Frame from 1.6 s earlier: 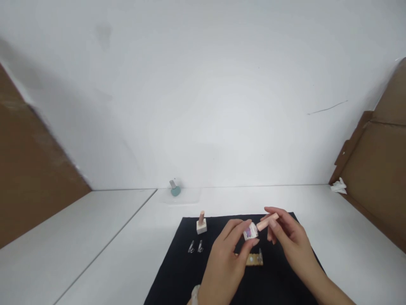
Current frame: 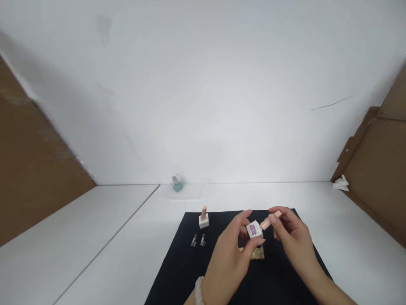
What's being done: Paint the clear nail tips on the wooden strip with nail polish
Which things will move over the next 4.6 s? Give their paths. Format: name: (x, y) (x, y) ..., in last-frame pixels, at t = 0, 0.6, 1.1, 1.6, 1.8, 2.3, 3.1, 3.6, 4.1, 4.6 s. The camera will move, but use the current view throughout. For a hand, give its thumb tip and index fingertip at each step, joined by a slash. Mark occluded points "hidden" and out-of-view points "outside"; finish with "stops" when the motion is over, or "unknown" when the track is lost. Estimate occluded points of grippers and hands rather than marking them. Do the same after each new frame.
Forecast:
left hand: (256, 235)/(253, 212) (259, 222)/(253, 216) (257, 226)/(250, 215) (260, 231)/(250, 214) (258, 224)/(250, 215) (258, 228)/(249, 214) (257, 227)/(250, 216) (258, 238)/(257, 218) (255, 235)/(258, 224) (255, 235)/(257, 223)
right hand: (269, 213)/(267, 213) (273, 214)/(267, 207) (271, 216)/(270, 214) (274, 214)/(273, 213) (273, 215)/(272, 214) (271, 216)/(274, 221) (270, 214)/(271, 218) (268, 218)/(270, 218) (269, 221)/(270, 223) (267, 218)/(272, 226)

